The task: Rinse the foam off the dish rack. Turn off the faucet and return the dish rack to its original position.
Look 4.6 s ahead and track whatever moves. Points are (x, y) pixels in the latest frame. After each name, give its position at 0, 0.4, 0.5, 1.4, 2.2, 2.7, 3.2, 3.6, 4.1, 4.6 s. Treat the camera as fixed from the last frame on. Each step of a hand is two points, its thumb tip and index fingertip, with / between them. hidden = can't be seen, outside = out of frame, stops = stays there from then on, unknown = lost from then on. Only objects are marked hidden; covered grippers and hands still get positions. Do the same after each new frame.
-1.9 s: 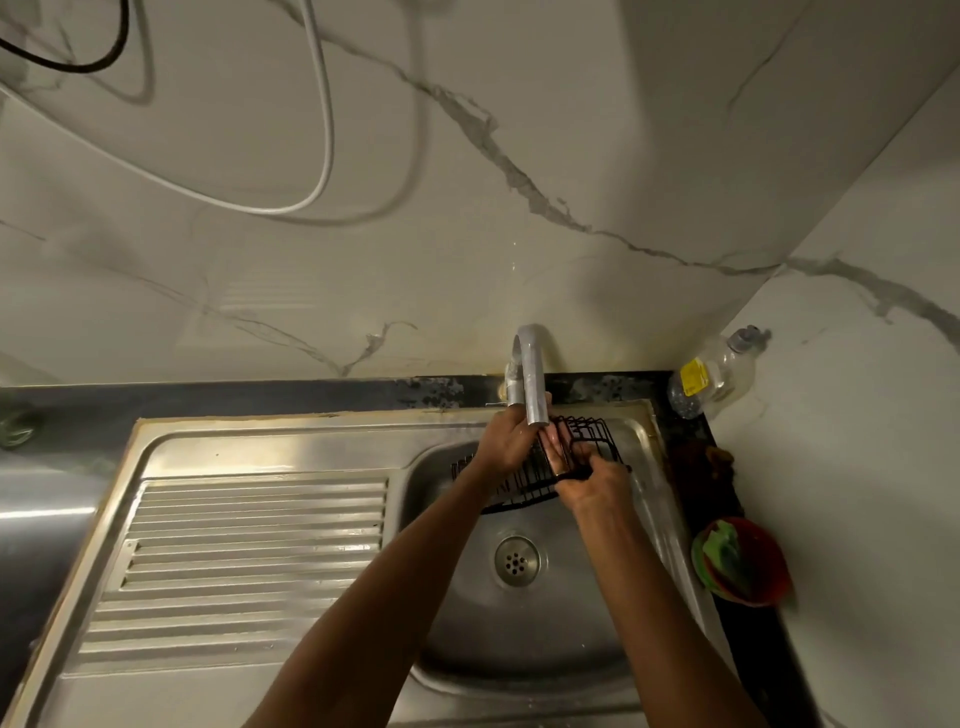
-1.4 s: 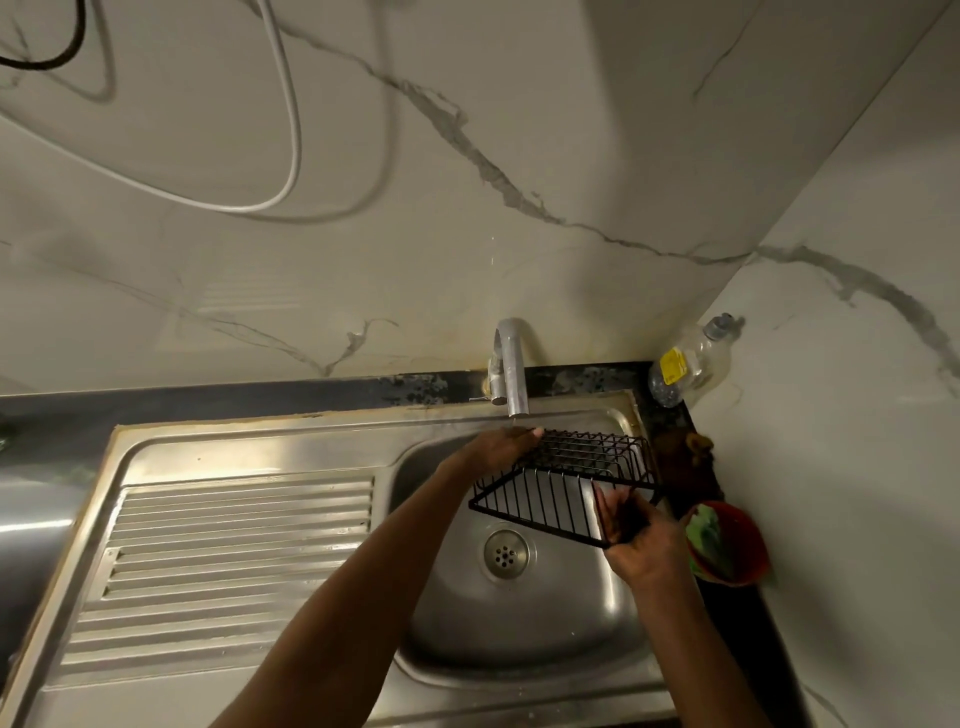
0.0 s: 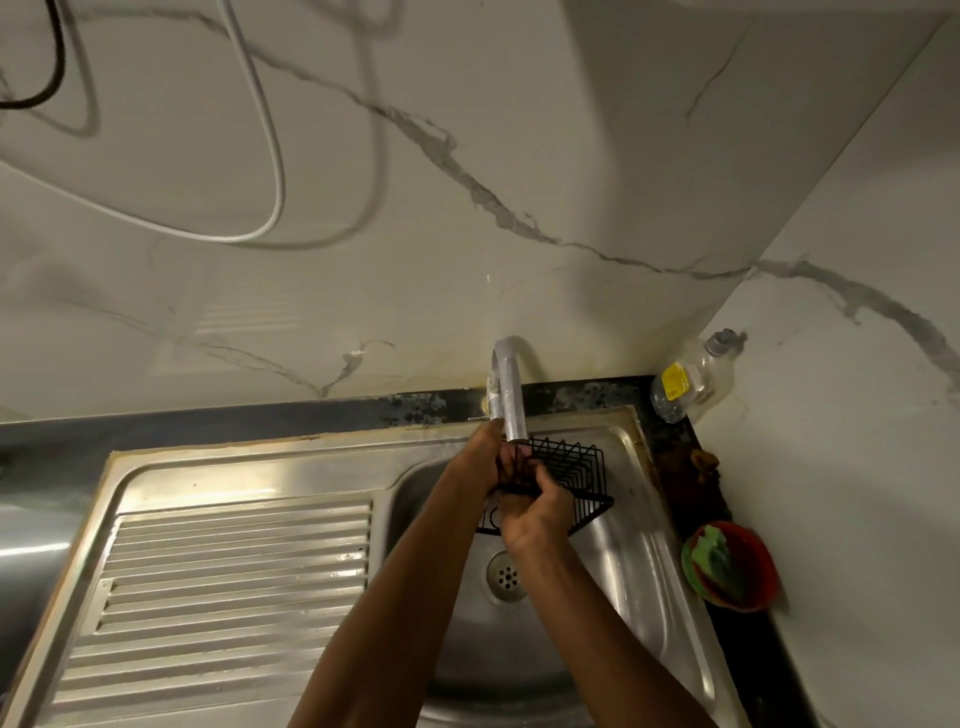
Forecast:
black wire dish rack: (549, 486) (540, 510) (554, 519) (503, 540) (521, 537) (475, 557) (399, 567) (406, 553) (414, 549) (456, 566)
left hand: (498, 422)/(519, 454) (500, 461)/(502, 476) (505, 471)/(505, 484) (426, 520)/(437, 530) (429, 525)/(438, 532) (368, 524)/(402, 549) (289, 553)/(293, 590) (301, 546)/(305, 579) (313, 552)/(318, 580) (346, 560)/(370, 578)
right hand: (528, 471)/(519, 452) (534, 542)/(529, 515) (559, 556)/(557, 537) (559, 502)/(542, 504) (587, 473)/(572, 465) (549, 477)/(528, 478) (478, 429)/(474, 415) (468, 425)/(466, 419) (515, 443)/(511, 438) (512, 517)/(513, 518)

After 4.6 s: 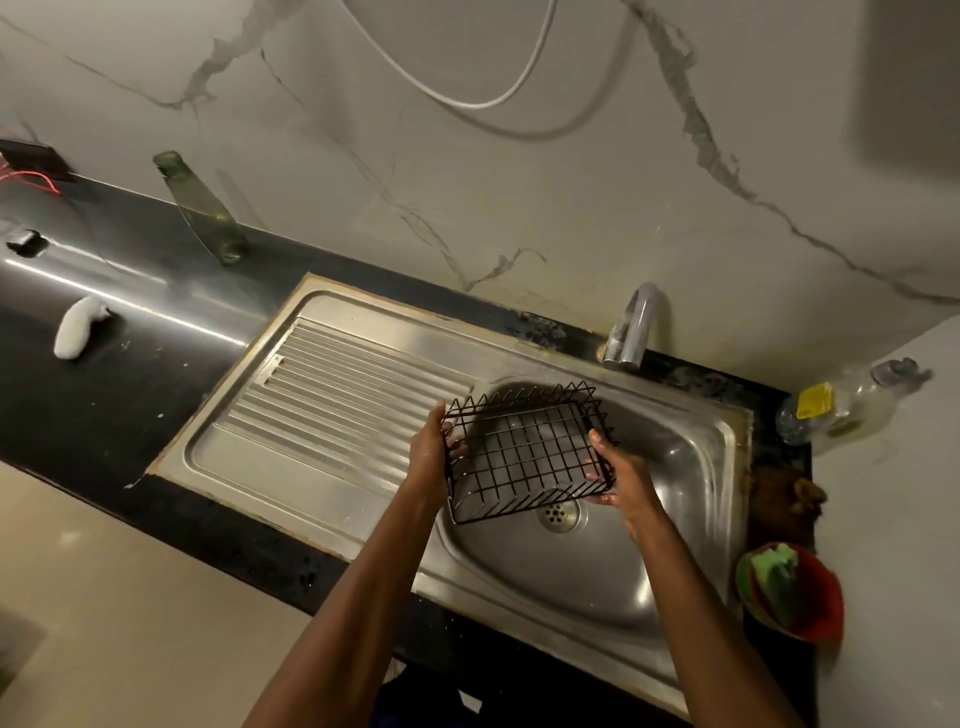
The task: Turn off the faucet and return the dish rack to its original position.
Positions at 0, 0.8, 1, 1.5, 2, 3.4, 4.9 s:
black wire dish rack: (526, 453) (555, 494) (558, 491) (571, 482) (565, 495) (557, 473) (449, 432)
left hand: (446, 403)/(458, 426) (508, 444)/(507, 449) (506, 451)/(505, 451) (516, 439)/(514, 440) (516, 456)/(507, 449) (497, 447)/(494, 446) (393, 433)/(392, 442)
right hand: (591, 438)/(588, 446) (623, 493)/(624, 497) (630, 499)/(637, 503) (643, 500)/(647, 503) (637, 504)/(636, 512) (629, 480)/(631, 496) (512, 400)/(513, 407)

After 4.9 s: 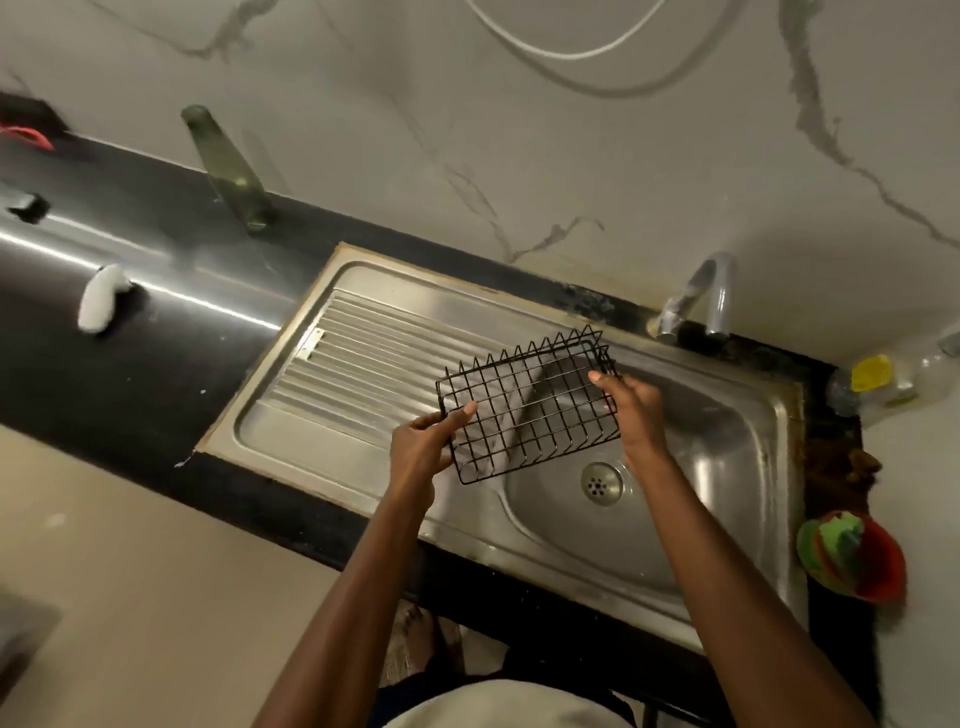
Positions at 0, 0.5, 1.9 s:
black wire dish rack: (528, 405) (448, 387) (431, 381)
left hand: (476, 407)/(464, 416) (409, 411)/(401, 434) (410, 403)/(408, 458)
right hand: (593, 373)/(591, 380) (480, 325)/(490, 329) (455, 313)/(467, 310)

